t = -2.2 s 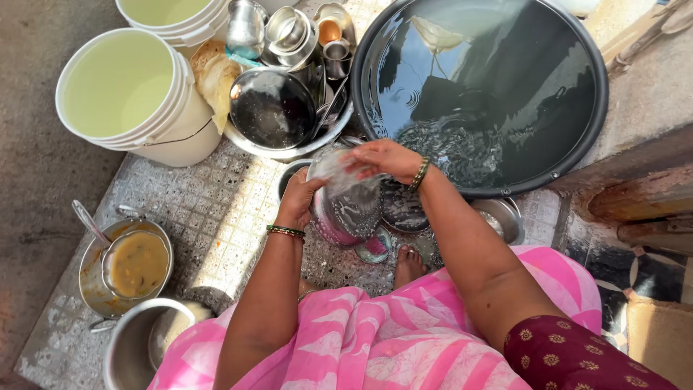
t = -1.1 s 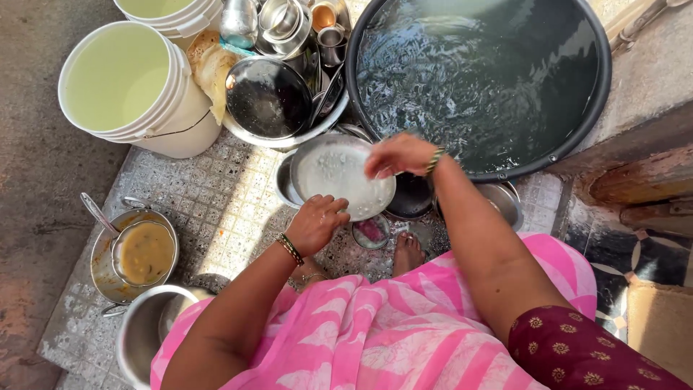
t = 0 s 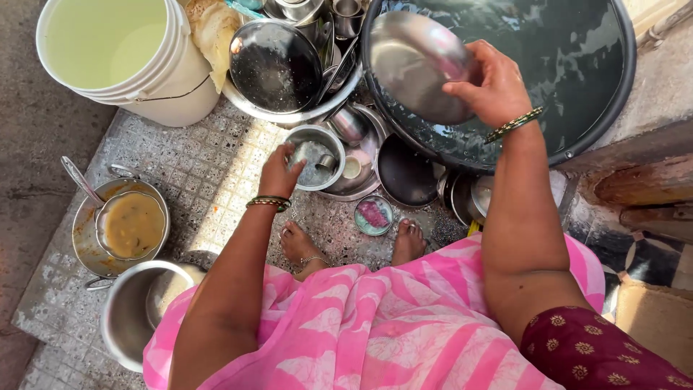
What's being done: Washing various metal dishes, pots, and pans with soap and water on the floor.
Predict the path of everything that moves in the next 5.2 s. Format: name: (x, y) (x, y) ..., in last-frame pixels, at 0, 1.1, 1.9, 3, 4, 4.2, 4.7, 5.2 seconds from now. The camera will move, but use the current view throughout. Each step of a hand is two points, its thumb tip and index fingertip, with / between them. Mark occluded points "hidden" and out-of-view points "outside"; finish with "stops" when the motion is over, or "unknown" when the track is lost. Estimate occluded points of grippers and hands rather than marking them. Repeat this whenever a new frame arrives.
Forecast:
shallow steel dish: (420, 67) (462, 90) stops
small white cup: (350, 168) (358, 170) (424, 94) hidden hidden hidden hidden hidden
small steel cup: (326, 163) (326, 163) hidden (414, 98) hidden hidden hidden hidden
rimmed steel pot: (313, 157) (313, 157) (313, 157) (307, 155) (340, 158) (344, 155) (359, 156) (388, 102)
rounded steel tumbler: (348, 124) (348, 124) (348, 124) (348, 124) (348, 124) (348, 124) (348, 124) (314, 157)
left hand: (305, 158)/(293, 144) (368, 180)/(366, 180) (335, 133)/(328, 139) (335, 175)/(327, 156) (304, 143)/(311, 149) (297, 145)/(306, 146) (345, 191)/(350, 184) (313, 155)/(301, 138)
right hand: (442, 95)/(454, 66) (459, 109)/(464, 101) (412, 105)/(432, 90) (407, 118)/(429, 87) (440, 120)/(430, 125) (386, 117)/(375, 123) (388, 137)/(384, 147) (434, 93)/(417, 96)

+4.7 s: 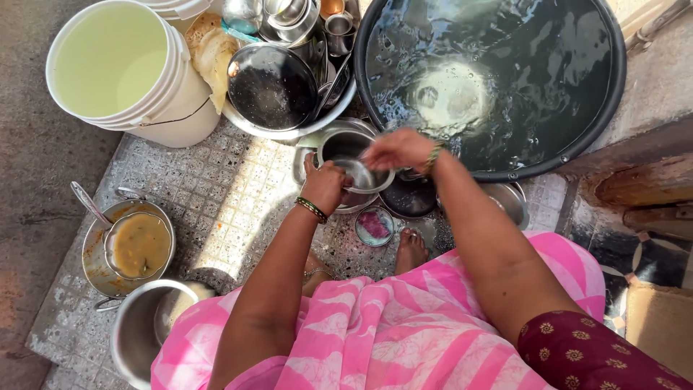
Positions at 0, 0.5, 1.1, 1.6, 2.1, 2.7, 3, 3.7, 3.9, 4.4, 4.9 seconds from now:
rimmed steel pot: (355, 160) (382, 108) (438, 65) stops
rounded steel tumbler: (306, 166) (313, 163) (345, 166) (357, 178) (399, 104) (570, 67) stops
deep-rimmed steel plate: (348, 165) (348, 165) (348, 165) (348, 165) (348, 165) (347, 156) (344, 171) (325, 166) (338, 152) (451, 115) (456, 64)
left hand: (345, 195)/(349, 188) (312, 162)/(300, 146) (346, 179)/(343, 168) (345, 158)/(344, 168) (346, 123)/(350, 122) (365, 214)/(361, 197) (351, 223)/(352, 222) (324, 166)/(321, 155) (321, 159)/(322, 142) (460, 125)/(460, 119) (338, 172)/(352, 157)
right hand: (384, 141)/(381, 150) (427, 95)/(411, 98) (396, 127)/(386, 138) (447, 116)/(444, 122) (435, 90)/(426, 105) (456, 115)/(450, 132) (403, 148)/(395, 149) (380, 114)/(366, 113) (459, 72)/(451, 69) (497, 68)/(495, 58) (434, 130)/(439, 129)

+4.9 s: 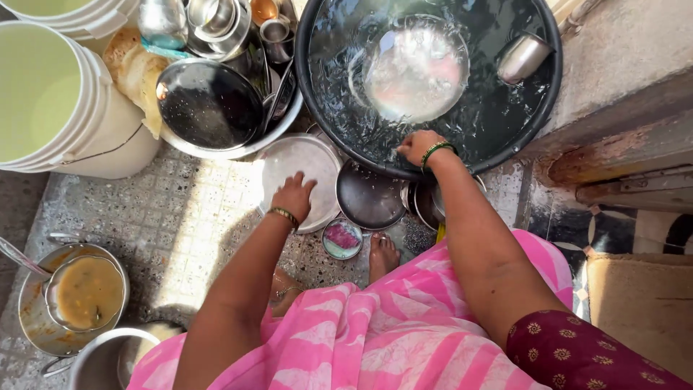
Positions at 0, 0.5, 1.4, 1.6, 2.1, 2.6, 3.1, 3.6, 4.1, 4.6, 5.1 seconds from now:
large flat steel plate: (298, 182) (305, 182) (299, 210) (285, 196) (376, 116) (482, 89) stops
small dark steel plate: (371, 194) (371, 194) (371, 194) (371, 194) (371, 194) (398, 196) (378, 191) (331, 188) (322, 198) (433, 77) (420, 40)
scalloped steel plate: hidden hidden hidden (347, 163) (347, 163) (347, 163) (347, 163) (347, 163) (347, 163) (347, 163) (348, 179)
left hand: (304, 198)/(317, 180) (318, 222)/(330, 202) (266, 182)/(264, 177) (243, 183)/(245, 176) (295, 174)/(276, 153) (375, 204)/(362, 190) (355, 182)/(353, 187) (304, 179)/(298, 171) (329, 220)/(351, 206) (325, 185)/(322, 161) (344, 216)/(348, 205)
right hand: (399, 144)/(404, 142) (343, 169)/(338, 166) (336, 151)/(322, 144) (389, 148)/(389, 130) (439, 117)/(447, 99) (426, 156)/(428, 120) (420, 133)/(425, 131) (429, 131)/(439, 116) (371, 203)/(352, 189) (462, 90)/(464, 86) (425, 129)/(432, 124)

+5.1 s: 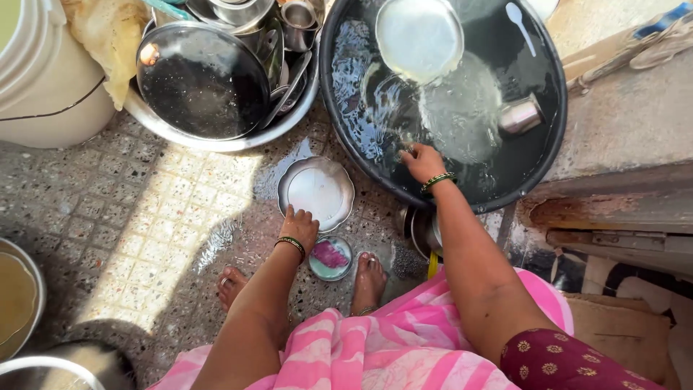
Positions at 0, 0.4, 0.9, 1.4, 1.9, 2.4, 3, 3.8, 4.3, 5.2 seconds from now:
scalloped steel plate: (316, 194) (324, 186) (311, 224) (334, 228) (442, 176) (438, 164) stops
small aluminium pot: (459, 254) (459, 254) (459, 254) (459, 254) (459, 254) (459, 254) (320, 202) (303, 214) (330, 221) (352, 255)
yellow tea strainer: (433, 263) (433, 263) (433, 263) (433, 263) (433, 263) (393, 244) (340, 218) (329, 236) (321, 248) (321, 248)
round steel bowl: hidden hidden hidden hidden (440, 273) (433, 237) (296, 203) (292, 214) stops
left hand: (308, 235)/(312, 223) (315, 193)/(312, 192) (317, 207)/(316, 208) (318, 236)/(319, 233) (325, 268)/(332, 240) (308, 279)/(316, 266) (277, 250)/(278, 214) (301, 226)/(302, 210) (291, 191)/(291, 188) (303, 244)/(307, 243)
right hand: (401, 152)/(406, 148) (387, 145)/(378, 155) (429, 159)/(431, 156) (358, 238)/(350, 224) (446, 182)/(445, 172) (392, 247)/(395, 223) (302, 268)/(289, 251) (341, 198)/(334, 194) (396, 164)/(387, 169) (335, 243)/(326, 229)

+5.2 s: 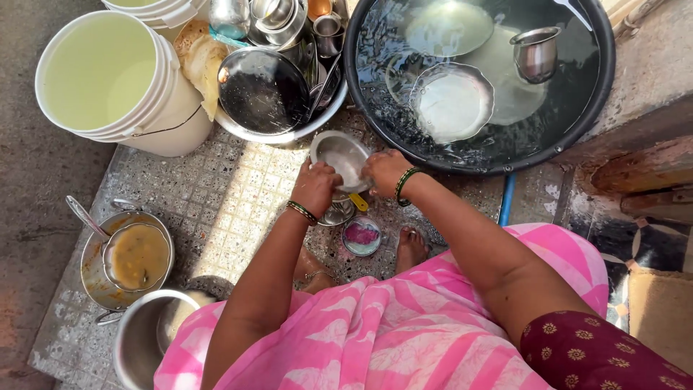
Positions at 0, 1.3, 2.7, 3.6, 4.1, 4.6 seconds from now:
small aluminium pot: (341, 161) (322, 121) (387, 13) stops
yellow tea strainer: (356, 200) (325, 173) (415, 70) (453, 62) stops
round steel bowl: (327, 166) (327, 166) (337, 167) (349, 166) (344, 156) (424, 76)
small steel lid: (335, 211) (335, 211) (335, 211) (335, 211) (335, 211) (300, 222)
left hand: (335, 188)/(338, 187) (344, 201)/(344, 182) (337, 169)/(328, 150) (335, 162)/(337, 158) (305, 136)/(310, 143) (312, 197)/(314, 188)
right hand: (364, 189)/(358, 178) (360, 116)/(354, 119) (426, 103)/(448, 60) (456, 123)/(464, 115) (365, 171)/(358, 118) (437, 82)/(452, 68)

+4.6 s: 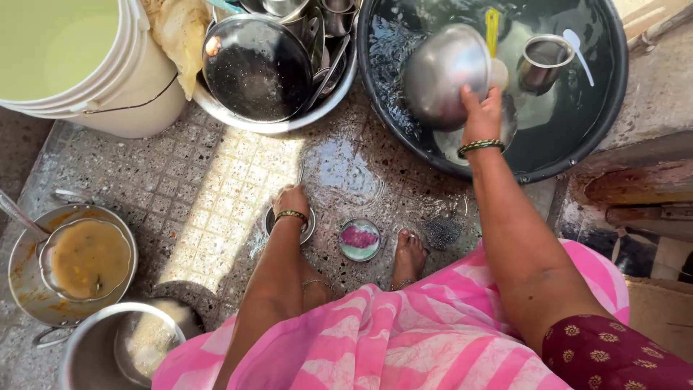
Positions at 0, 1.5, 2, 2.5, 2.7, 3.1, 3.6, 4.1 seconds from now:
small steel lid: (289, 222) (368, 171) (368, 170) (437, 88) (467, 71) hidden hidden hidden
kadai with curry bowl and ladle: (73, 263) (73, 263) (73, 263) (73, 263) (73, 263) (73, 263) (95, 257) (113, 248)
left hand: (303, 195)/(304, 185) (364, 174)/(368, 163) (361, 187)/(370, 187) (427, 103)/(443, 63) (401, 138)/(402, 105) (229, 164)/(220, 173) (157, 246)/(169, 259) (181, 238)/(181, 255)
right hand: (464, 86)/(480, 71) (433, 129)/(430, 129) (398, 167)/(393, 160) (453, 108)/(471, 81) (442, 127)/(454, 107) (442, 149)/(460, 129) (456, 138)/(473, 126) (453, 132)/(474, 118)

